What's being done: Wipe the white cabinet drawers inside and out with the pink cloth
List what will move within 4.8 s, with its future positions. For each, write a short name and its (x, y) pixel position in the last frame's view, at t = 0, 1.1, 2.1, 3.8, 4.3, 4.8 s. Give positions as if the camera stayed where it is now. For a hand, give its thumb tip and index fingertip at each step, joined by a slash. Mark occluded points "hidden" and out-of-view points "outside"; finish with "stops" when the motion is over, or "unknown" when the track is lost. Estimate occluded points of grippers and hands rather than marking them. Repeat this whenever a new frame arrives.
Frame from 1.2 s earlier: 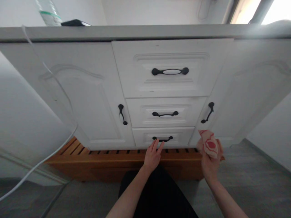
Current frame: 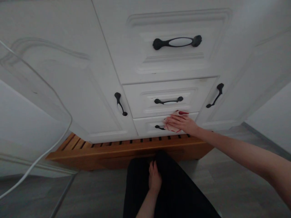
pink patterned cloth: (176, 121) (142, 131) (197, 131) (246, 194) (221, 186) (215, 176)
left hand: (155, 174)/(156, 162) (156, 179)/(155, 164) (155, 177)/(156, 165) (245, 187)/(240, 178) (210, 161)/(220, 166) unknown
right hand: (178, 124)/(168, 123) (142, 136)/(133, 135) (198, 137)/(188, 133) (249, 164)/(234, 162) (231, 175)/(225, 171) (214, 174)/(208, 175)

